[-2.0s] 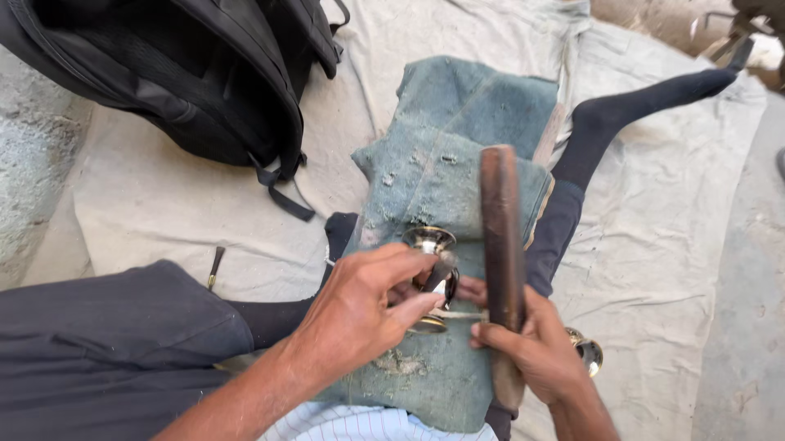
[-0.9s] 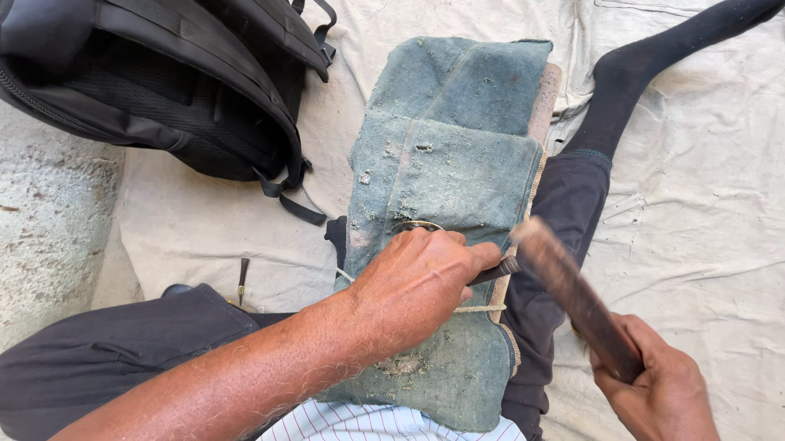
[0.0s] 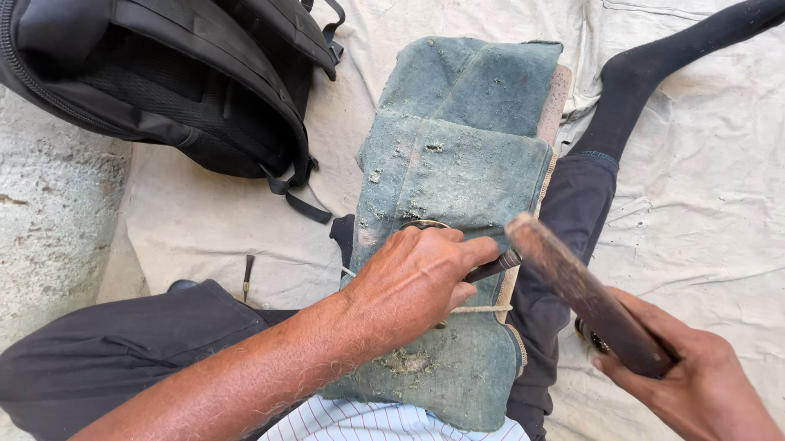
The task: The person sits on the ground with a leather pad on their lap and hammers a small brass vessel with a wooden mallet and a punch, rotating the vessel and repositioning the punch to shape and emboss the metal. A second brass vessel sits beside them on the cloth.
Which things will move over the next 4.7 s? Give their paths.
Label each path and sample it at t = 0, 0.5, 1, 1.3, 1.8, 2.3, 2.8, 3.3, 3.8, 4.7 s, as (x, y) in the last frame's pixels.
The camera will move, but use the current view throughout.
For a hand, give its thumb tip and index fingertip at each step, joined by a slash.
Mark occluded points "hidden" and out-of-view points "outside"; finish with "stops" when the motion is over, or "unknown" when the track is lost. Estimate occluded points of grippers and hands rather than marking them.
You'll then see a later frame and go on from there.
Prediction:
dark wooden mallet stick: (594, 301) (651, 278) (664, 261) (602, 285) (632, 262) (693, 235) (636, 269) (643, 259) (660, 227) (651, 215)
steel punch: (493, 266) (493, 264) (486, 260) (486, 265) (485, 263) (482, 257) (478, 259) (477, 259) (471, 263) (459, 267)
left hand: (473, 295)/(487, 260) (472, 293)/(488, 255) (470, 288)/(481, 251) (471, 292)/(486, 251) (471, 295)/(481, 254) (470, 290)/(476, 248) (473, 291)/(477, 249) (471, 293)/(475, 253) (471, 298)/(469, 254) (461, 303)/(459, 258)
right hand: (598, 372)/(606, 305) (615, 338)/(638, 301) (604, 323)/(634, 288) (604, 346)/(608, 280) (617, 323)/(640, 254) (642, 314)/(676, 271) (644, 330)/(640, 256) (667, 331)/(662, 258) (643, 301)/(666, 230) (650, 296)/(665, 213)

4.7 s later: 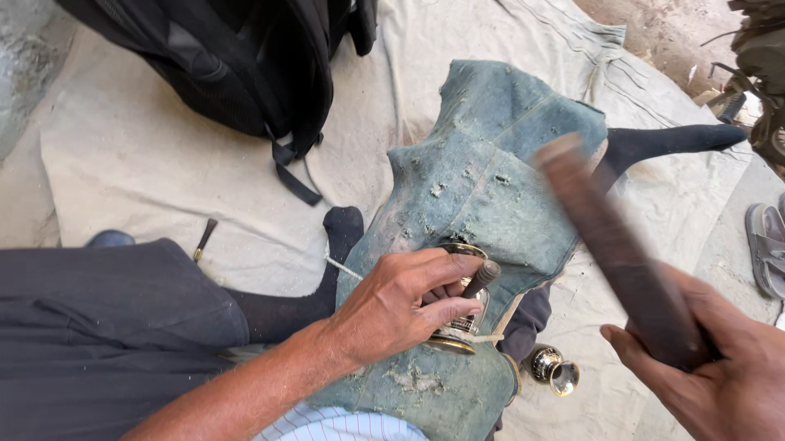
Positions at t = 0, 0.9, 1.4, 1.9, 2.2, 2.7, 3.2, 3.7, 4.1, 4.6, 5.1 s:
dark wooden mallet stick: (635, 269) (510, 305) (564, 332) (554, 374) (567, 360) (564, 345) (572, 343) (557, 328) (554, 335) (567, 319) (576, 313)
steel punch: (480, 281) (432, 303) (451, 311) (515, 317) (514, 320) (514, 316) (514, 314) (510, 310) stops
left hand: (476, 316)/(480, 272) (428, 326)/(435, 282) (448, 340)/(460, 308) (481, 328)/(511, 305) (472, 317)/(515, 306) (482, 311)/(514, 303) (479, 311)/(509, 300) (482, 332)/(506, 302) (483, 334)/(508, 301) (482, 331)/(512, 295) (480, 331)/(509, 294)
right hand: (619, 336)/(646, 270) (482, 334)/(484, 296) (514, 362)/(533, 328) (495, 403)/(516, 378) (516, 394)/(535, 365) (529, 394)/(541, 364) (533, 387)/(548, 363) (541, 381)/(549, 348) (549, 380)/(558, 348) (556, 372)/(565, 331) (564, 362)/(576, 321)

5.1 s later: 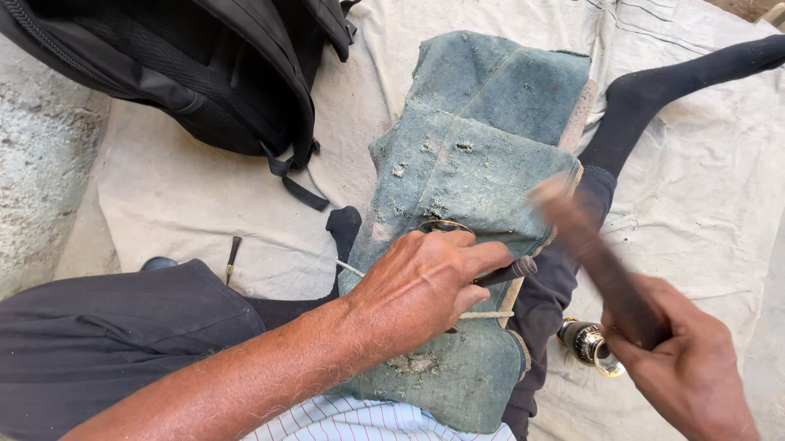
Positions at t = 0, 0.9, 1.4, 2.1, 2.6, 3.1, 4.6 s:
dark wooden mallet stick: (611, 276) (630, 253) (660, 231) (621, 265) (619, 245) (683, 198) (644, 231)
steel punch: (505, 272) (501, 270) (498, 264) (491, 263) (488, 258) (483, 254) (450, 248)
left hand: (480, 300)/(506, 259) (484, 300)/(501, 255) (484, 298)/(494, 255) (485, 294)/(492, 248) (482, 294)/(487, 249) (481, 288)/(482, 243) (458, 275)/(455, 231)
right hand: (604, 332)/(611, 284) (625, 330)/(633, 284) (617, 310)/(625, 258) (666, 316)/(670, 278) (692, 326)/(673, 261) (694, 295)/(689, 241) (713, 310)/(714, 248)

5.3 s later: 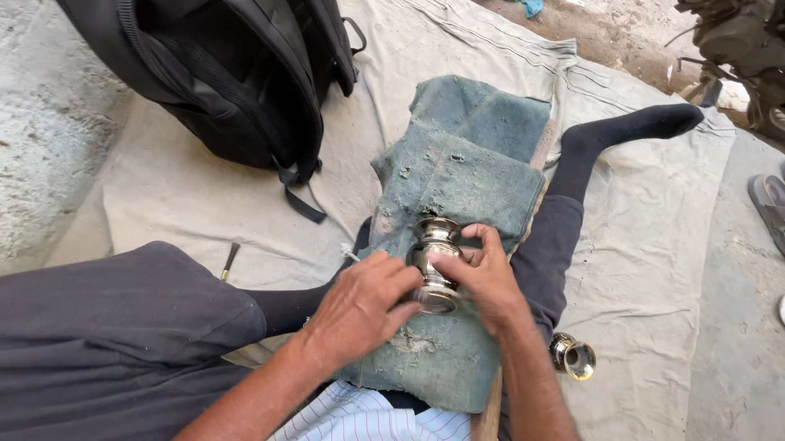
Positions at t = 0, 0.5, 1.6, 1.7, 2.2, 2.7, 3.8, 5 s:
dark wooden mallet stick: (489, 410) (489, 410) (516, 368) (556, 361) (643, 423) (647, 381) (666, 319) (534, 347)
steel punch: hidden hidden (455, 257) (466, 256) (510, 299) (511, 295) (503, 288) hidden
small brass vessel: (438, 265) (445, 269) (450, 280) stops
black backpack: (218, 70) (218, 70) (218, 70) (218, 70) (218, 70) (218, 70) (218, 70) (208, 54)
left hand: (419, 311)/(414, 284) (444, 340)/(444, 318) (450, 282)/(455, 259) (465, 288)/(467, 262) (481, 312)/(508, 289) (487, 312)/(510, 287) (485, 309)/(503, 278) (221, 70)/(223, 61)
right hand: (440, 258)/(463, 234) (490, 310)/(446, 257) (515, 420)/(529, 361) (547, 429)/(557, 371) (543, 418)/(581, 404) (576, 415)/(599, 416) (582, 356)/(602, 325) (499, 377)/(507, 364)

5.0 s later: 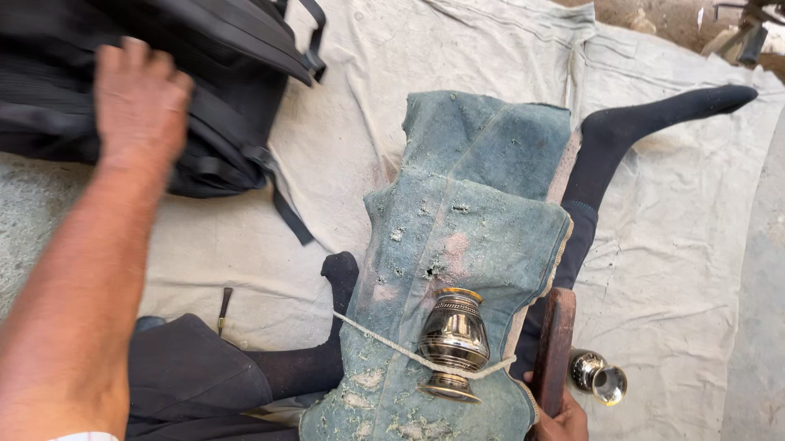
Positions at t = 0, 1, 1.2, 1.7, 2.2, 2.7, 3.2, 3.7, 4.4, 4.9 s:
dark wooden mallet stick: (553, 358) (540, 360) (540, 369) (555, 374) (549, 356) (660, 360) (756, 359) (643, 338) (606, 329) (616, 299)
steel punch: hidden hidden hidden hidden (202, 215) (468, 289) (502, 331) (501, 327) (499, 333) (495, 326)
black backpack: (153, 83) (194, 109) (192, 107) (178, 110) (152, 130) stops
left hand: (175, 94)/(176, 82) (314, 201)/(323, 194) (329, 185)/(310, 198) (230, 148)/(200, 159) (234, 212)/(230, 213) (480, 331)/(483, 296) (490, 349)/(504, 311) (492, 352)/(506, 314) (493, 352)/(504, 319) (490, 349)/(500, 317)
right hand: (518, 387)/(525, 370) (512, 386)/(515, 370) (509, 389)/(514, 369) (523, 396)/(528, 378) (520, 384)/(521, 370) (650, 400)/(607, 395) (645, 419)/(667, 410) (641, 394)/(662, 343) (671, 389)/(648, 320) (642, 368)/(652, 313)

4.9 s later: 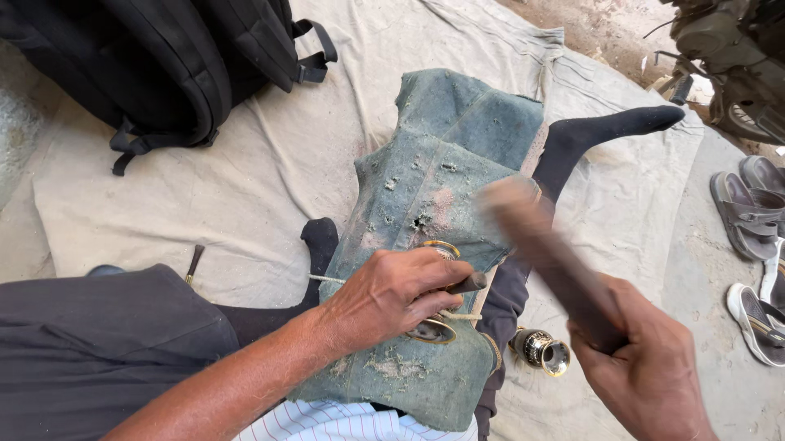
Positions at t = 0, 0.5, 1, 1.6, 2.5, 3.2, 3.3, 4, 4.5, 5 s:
dark wooden mallet stick: (564, 272) (571, 267) (537, 287) (547, 292) (510, 269) (535, 281) (489, 256) (500, 277) (547, 327) (523, 365)
steel punch: (464, 284) (457, 282) (446, 285) (440, 284) (421, 281) (414, 283) (417, 276) (443, 273) (462, 271) (484, 311)
left hand: (457, 304)/(468, 276) (456, 302)/(461, 276) (452, 302)/(455, 271) (444, 298)/(442, 272) (435, 297)/(426, 274) (428, 296)/(420, 276) (427, 298)/(419, 278) (407, 329)/(416, 311) (456, 304)/(466, 277) (434, 314)/(490, 296)
right hand: (582, 330)/(592, 283) (591, 337)/(593, 285) (595, 333)/(571, 269) (600, 327)/(574, 277) (564, 315)/(547, 243) (573, 311)/(551, 277) (559, 304)/(538, 248) (468, 328)/(467, 286) (495, 376)/(521, 340) (478, 401)/(501, 386)

